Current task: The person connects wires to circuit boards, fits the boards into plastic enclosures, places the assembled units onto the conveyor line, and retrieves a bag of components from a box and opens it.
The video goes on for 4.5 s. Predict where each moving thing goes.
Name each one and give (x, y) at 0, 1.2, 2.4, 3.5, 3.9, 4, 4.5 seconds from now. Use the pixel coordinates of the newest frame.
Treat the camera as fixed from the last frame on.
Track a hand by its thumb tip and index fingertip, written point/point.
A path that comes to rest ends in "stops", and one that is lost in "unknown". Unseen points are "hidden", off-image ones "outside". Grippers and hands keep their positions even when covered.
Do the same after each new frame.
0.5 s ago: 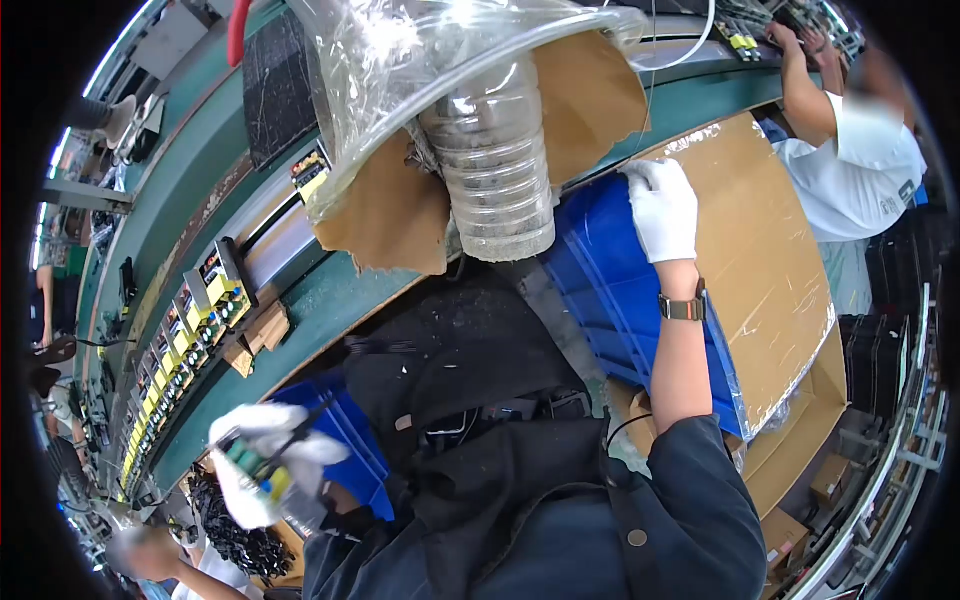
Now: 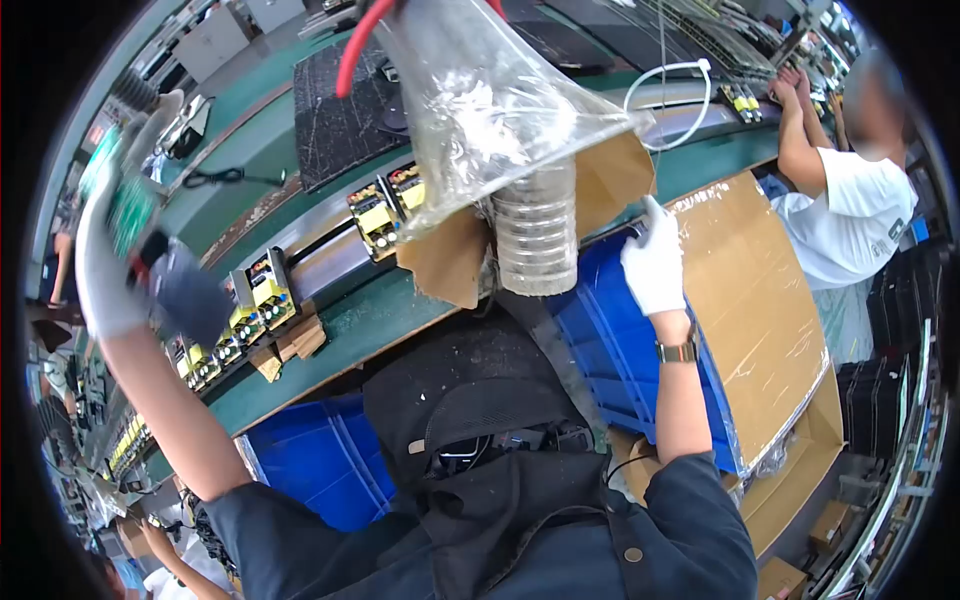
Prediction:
circuit board unit with black enclosure and cable: (159, 258) (219, 194) (219, 194) hidden hidden hidden hidden
clear plastic bag of black cables: hidden hidden (773, 462) (761, 449) (762, 470) (775, 489) (869, 486)
thin solder wire: (657, 162) (639, 247) hidden (619, 254) stops
left hand: (111, 164)/(130, 131) (373, 351)/(385, 377) (486, 372)/(481, 382) (434, 349)/(419, 352) (477, 358)/(463, 373) (472, 356)/(458, 371) (459, 345)/(451, 361)
right hand: (640, 233)/(643, 203) (678, 295)/(669, 287) (776, 507)/(772, 512) (744, 477)/(736, 486) (787, 482)/(783, 490) (810, 490)/(808, 496) (903, 477)/(903, 493)

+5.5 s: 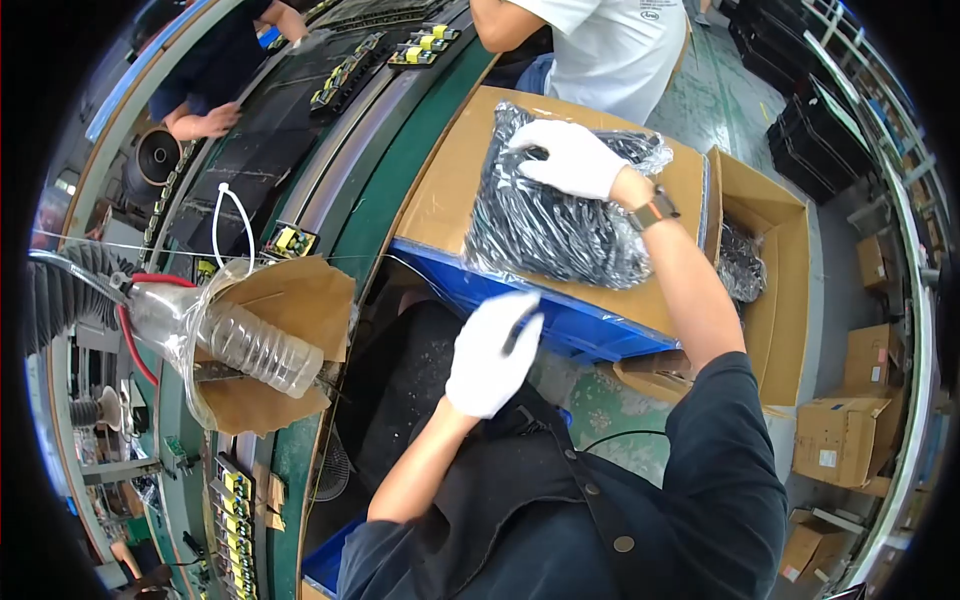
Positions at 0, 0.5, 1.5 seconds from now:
clear plastic bag of black cables: (558, 207) (571, 205) (581, 220)
left hand: (532, 319)/(531, 297) (567, 201)/(548, 189) (566, 243)/(546, 236)
right hand: (529, 159)/(528, 147) (567, 157)/(565, 148) (580, 220)/(559, 216)

